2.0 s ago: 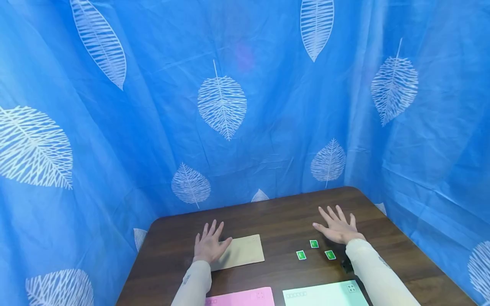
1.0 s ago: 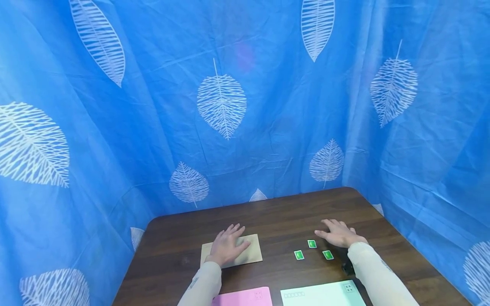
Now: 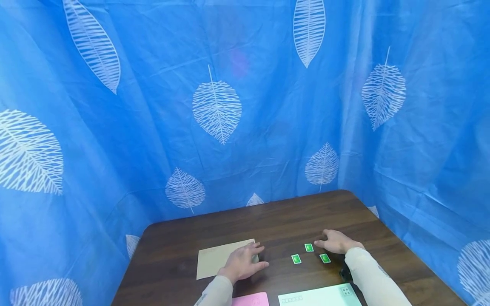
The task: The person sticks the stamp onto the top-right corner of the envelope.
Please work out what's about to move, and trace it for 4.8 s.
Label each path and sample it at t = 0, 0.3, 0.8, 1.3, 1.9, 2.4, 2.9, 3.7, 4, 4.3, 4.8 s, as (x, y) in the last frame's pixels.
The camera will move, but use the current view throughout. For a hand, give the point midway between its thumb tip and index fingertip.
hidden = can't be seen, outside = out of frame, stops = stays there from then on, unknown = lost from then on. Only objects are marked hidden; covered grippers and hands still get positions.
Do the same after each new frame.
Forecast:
left hand: (268, 257) (273, 265) (280, 273) (289, 284) (298, 299) (301, 303) stops
right hand: (322, 239) (324, 243) (326, 251) (328, 254) stops

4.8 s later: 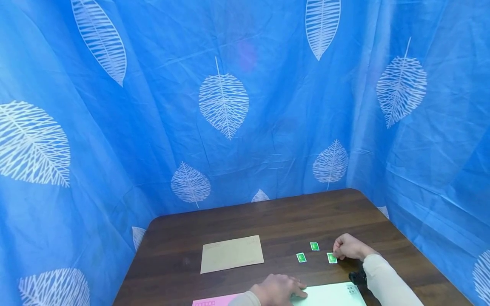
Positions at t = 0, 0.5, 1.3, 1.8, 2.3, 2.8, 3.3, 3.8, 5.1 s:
green postage stamp: (332, 258) (333, 261) (335, 264) (334, 266) (335, 270) (336, 274) (338, 276) stops
right hand: (338, 256) (339, 259) (341, 264) (340, 265) (342, 269) (342, 273) (343, 275) stops

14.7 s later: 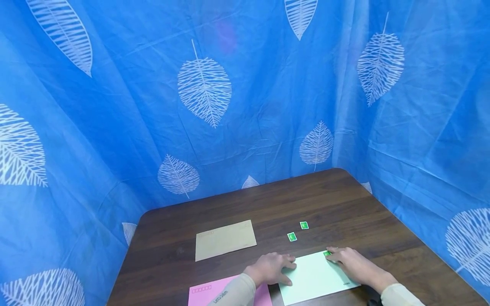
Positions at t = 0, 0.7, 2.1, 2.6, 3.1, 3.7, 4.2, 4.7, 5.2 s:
left hand: (297, 278) (296, 277) (262, 267) (252, 264) (246, 266) (237, 274) (234, 281) (231, 288) (228, 294)
right hand: (333, 262) (331, 254) (313, 242) (306, 242) (306, 243) (302, 241) (299, 239) (296, 236) (295, 236)

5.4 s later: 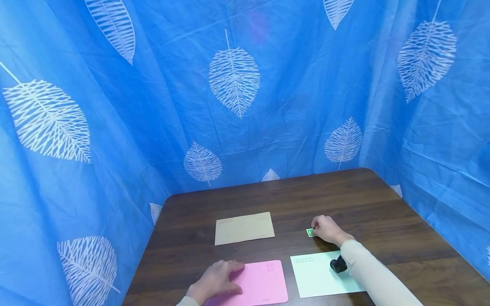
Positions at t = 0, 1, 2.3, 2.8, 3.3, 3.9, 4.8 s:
green postage stamp: (311, 232) (311, 232) (300, 238) (287, 242) (279, 248) (274, 254) (267, 263)
right hand: (315, 233) (316, 230) (306, 238) (292, 242) (285, 247) (279, 254) (271, 263)

